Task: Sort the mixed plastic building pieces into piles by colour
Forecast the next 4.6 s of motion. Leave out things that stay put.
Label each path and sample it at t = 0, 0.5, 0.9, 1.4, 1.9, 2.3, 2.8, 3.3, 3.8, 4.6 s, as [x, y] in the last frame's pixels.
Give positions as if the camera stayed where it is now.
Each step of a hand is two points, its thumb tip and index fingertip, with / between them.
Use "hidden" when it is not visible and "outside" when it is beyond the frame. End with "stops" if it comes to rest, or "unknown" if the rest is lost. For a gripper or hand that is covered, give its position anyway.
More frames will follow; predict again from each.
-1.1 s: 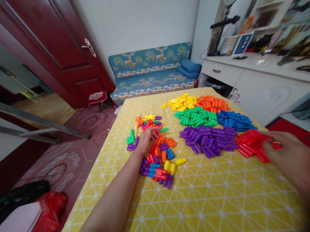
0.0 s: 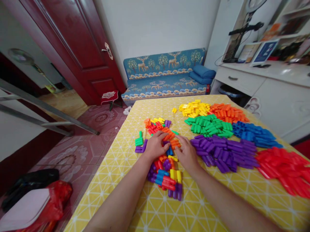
bunch of orange building pieces: [171, 137] [170, 142] [171, 142] [169, 141] [170, 143] [171, 144] [173, 136] [176, 139] [174, 138] [171, 140]
left hand: [169, 143]/[170, 134] [168, 144]/[168, 135] [164, 137]/[166, 136] [172, 141]/[170, 139] [171, 141]/[170, 139] [170, 138]/[171, 139] [166, 135]/[167, 132] [168, 137]/[169, 137] [174, 144]/[174, 142] [164, 144]/[172, 137]
right hand: [177, 146]/[174, 136] [173, 149]/[173, 141] [173, 147]/[174, 140] [171, 150]/[169, 139] [173, 143]/[172, 139] [175, 143]/[173, 142] [170, 148]/[170, 142] [175, 145]/[175, 141] [173, 145]/[171, 143] [172, 143]/[170, 142]

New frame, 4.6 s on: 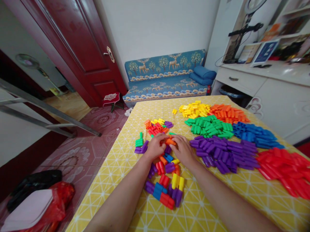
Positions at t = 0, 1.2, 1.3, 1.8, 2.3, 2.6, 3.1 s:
left hand: [163, 145]/[171, 138] [164, 143]/[171, 138] [166, 142]/[170, 137] [169, 141]/[171, 135] [174, 144]/[175, 134] [175, 148]/[175, 130] [176, 148]/[175, 132]
right hand: [171, 144]/[170, 143] [170, 147]/[170, 143] [171, 145]/[171, 141] [170, 147]/[168, 140] [171, 146]/[172, 138] [171, 146]/[170, 138] [176, 141]/[175, 138]

